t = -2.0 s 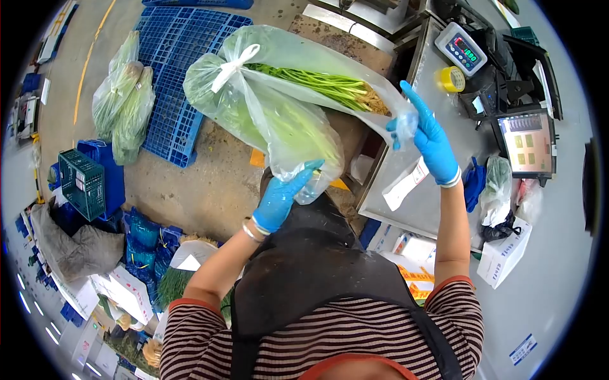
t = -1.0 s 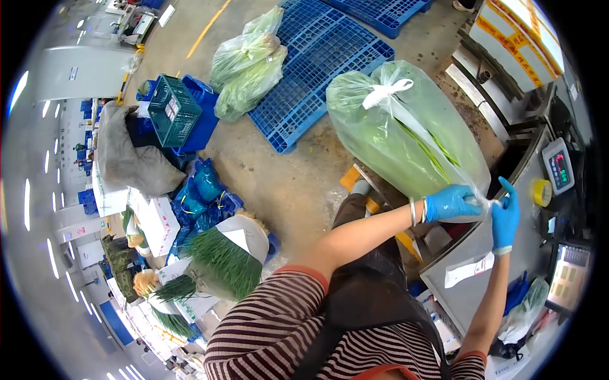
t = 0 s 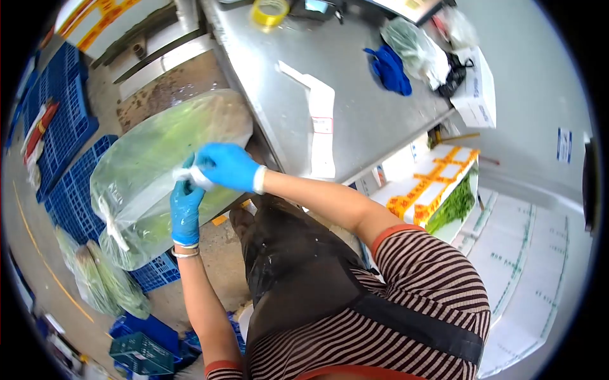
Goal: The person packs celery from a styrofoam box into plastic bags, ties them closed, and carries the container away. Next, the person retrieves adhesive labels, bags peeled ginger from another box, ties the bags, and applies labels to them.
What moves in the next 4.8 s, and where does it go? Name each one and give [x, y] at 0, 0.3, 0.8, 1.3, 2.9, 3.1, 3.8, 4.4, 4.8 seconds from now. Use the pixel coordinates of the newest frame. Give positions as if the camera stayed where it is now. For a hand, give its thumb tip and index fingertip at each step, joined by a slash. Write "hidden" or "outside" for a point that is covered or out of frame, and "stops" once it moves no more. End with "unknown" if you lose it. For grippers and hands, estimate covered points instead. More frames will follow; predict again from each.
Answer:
plastic bag of celery: [167, 176] [165, 175] [167, 177] [167, 177] [167, 177] [167, 177] [167, 177] [167, 177] [158, 198]
white label backing strip: [321, 119] [321, 119] [325, 122] [311, 121] [215, 269] [235, 272] [446, 168] hidden hidden
single barcode sticker: [323, 125] [323, 125] [323, 125] [315, 132] [185, 116] stops
left hand: [210, 186]/[202, 167] [231, 209]/[218, 210] [314, 152]/[295, 143] [319, 145]/[315, 143] [225, 284]/[223, 281] [244, 284]/[244, 282] [449, 203]/[452, 186] [377, 247]/[361, 231] [266, 351]/[258, 345]
right hand: [204, 166]/[200, 161] [201, 144]/[202, 141] [321, 178]/[333, 154] [325, 141]/[323, 135] [209, 199]/[196, 169] [251, 306]/[209, 274] [448, 186]/[444, 178] [444, 132]/[444, 118] [182, 228]/[156, 200]

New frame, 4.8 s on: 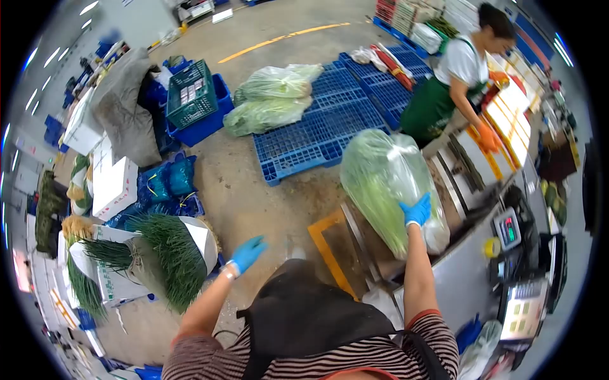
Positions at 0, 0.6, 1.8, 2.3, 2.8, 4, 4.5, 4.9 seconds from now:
plastic bag of celery: [392, 188] [382, 195] [280, 86] stops
left hand: [264, 249]/[262, 242] [219, 263]/[224, 270] [233, 192]/[236, 198] [236, 222]/[240, 225] [200, 231]/[201, 235] [153, 184]/[155, 184] [147, 145]/[150, 147] [159, 135]/[163, 138]
right hand: [403, 206]/[430, 194] [401, 189]/[404, 195] [292, 82]/[294, 85] [253, 147]/[256, 150] [278, 160]/[281, 161] [207, 114]/[211, 114] [191, 89]/[194, 89] [201, 79]/[208, 76]

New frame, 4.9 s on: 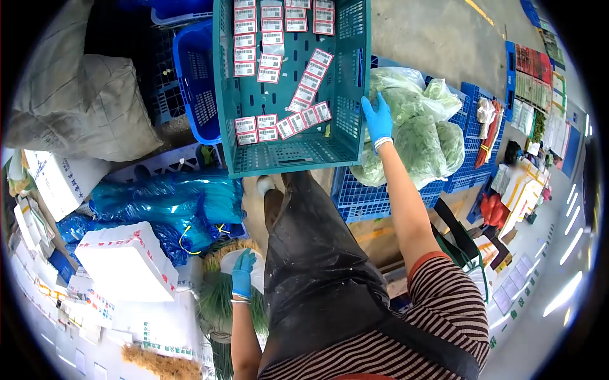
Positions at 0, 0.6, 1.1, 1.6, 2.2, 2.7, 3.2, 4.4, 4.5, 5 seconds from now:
strip of four barcode labels: [245, 130] [245, 130] [245, 130] [245, 130] [244, 128] [263, 95] [276, 127] [266, 147] stops
left hand: [245, 256]/[248, 250] [252, 233]/[256, 228] [252, 237]/[256, 232] [255, 234]/[259, 228] [256, 226]/[260, 221] [253, 171]/[233, 149] [266, 145]/[262, 136] [264, 160]/[262, 159] [264, 162]/[261, 161] [263, 164]/[261, 163]
right hand: [365, 100]/[378, 94] [300, 108]/[304, 85] [274, 131]/[266, 123] [257, 136]/[248, 132] [250, 124]/[244, 104] [279, 101]/[279, 92] [284, 100]/[267, 90] [241, 89]/[234, 72] [242, 96]/[236, 78] [247, 99]/[242, 85]

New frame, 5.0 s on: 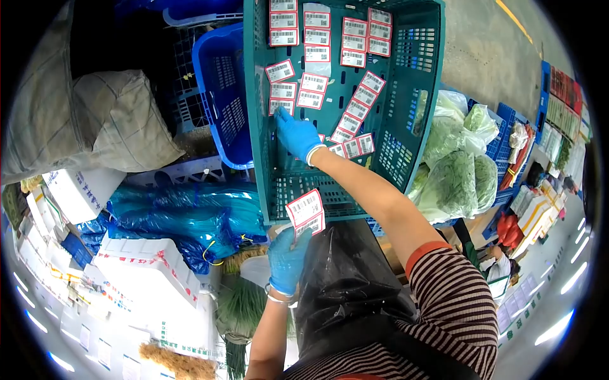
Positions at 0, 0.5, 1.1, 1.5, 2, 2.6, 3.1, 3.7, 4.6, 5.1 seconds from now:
strip of four barcode labels: [306, 212] [307, 213] [304, 222] [292, 283] [349, 360] [365, 372] [356, 375] [368, 361] stops
strip of two barcode labels: [282, 99] [282, 99] [287, 107] [388, 268] outside outside outside [343, 379] [341, 379] hidden
left hand: [307, 234]/[304, 230] [309, 234]/[305, 229] [310, 245]/[305, 241] [304, 316]/[303, 305] [341, 372]/[342, 364] [362, 375]/[363, 370] [357, 377]/[357, 375] [369, 366]/[369, 364] [337, 375]/[338, 374] [307, 377]/[309, 374]
right hand: [285, 131]/[279, 113] [286, 86]/[281, 73] [288, 115]/[292, 101] [378, 257]/[370, 220] [379, 377]/[399, 367] outside outside/[326, 378] [339, 376]/[339, 374] outside [280, 375]/[271, 372]

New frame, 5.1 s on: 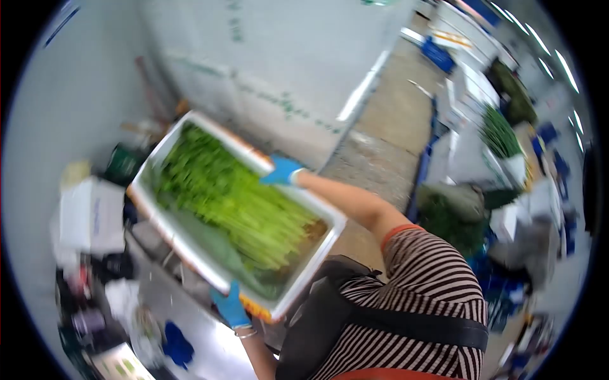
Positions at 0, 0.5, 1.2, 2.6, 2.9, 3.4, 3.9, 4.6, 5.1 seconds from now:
styrofoam box of celery: [238, 211] [232, 197] [228, 199] [255, 213] [254, 220] [252, 226] [248, 216] [245, 217] [249, 211]
small wooden-handled knife: hidden hidden [157, 147] [165, 270] [165, 270] [165, 270] hidden hidden hidden
left hand: [236, 283]/[217, 279] [224, 267]/[214, 269] [218, 264]/[207, 266] [243, 277]/[231, 272] [234, 290]/[223, 283] [202, 281]/[196, 273] [186, 249]/[183, 241] [177, 243]/[174, 236] [183, 243]/[179, 235]
right hand: [262, 182]/[271, 158] [195, 110]/[188, 92] [149, 146]/[146, 150] [292, 179]/[296, 173] [294, 200]/[302, 191] [291, 228]/[302, 219] [274, 239]/[291, 236] [260, 260]/[278, 259] [269, 244]/[288, 242]

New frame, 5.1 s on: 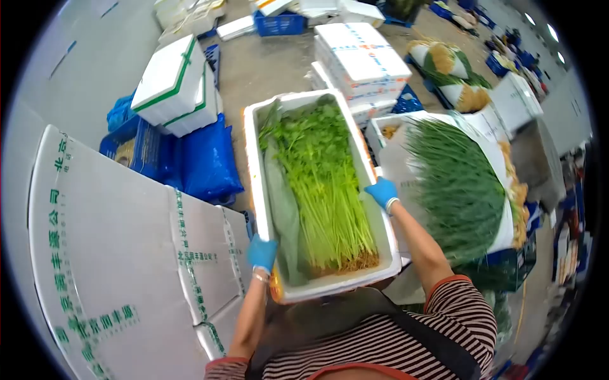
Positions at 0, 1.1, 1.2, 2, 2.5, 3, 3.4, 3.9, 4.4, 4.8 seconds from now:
styrofoam box of celery: [319, 195] [307, 175] [305, 174] [257, 155] [257, 155] [257, 155] [257, 155] hidden hidden hidden
left hand: [273, 241]/[265, 237] [266, 199]/[258, 200] [262, 197]/[255, 198] [269, 212]/[268, 208] [323, 188]/[324, 188] [280, 219]/[279, 220] [309, 210]/[308, 209] [386, 268]/[387, 270] [425, 322]/[423, 322] outside
right hand: [363, 188]/[374, 183] [332, 145]/[341, 145] [327, 144]/[336, 143] [320, 203]/[322, 205] [383, 242]/[379, 245] [347, 325]/[337, 326] [318, 351]/[320, 357] [340, 375]/[328, 375] outside outside

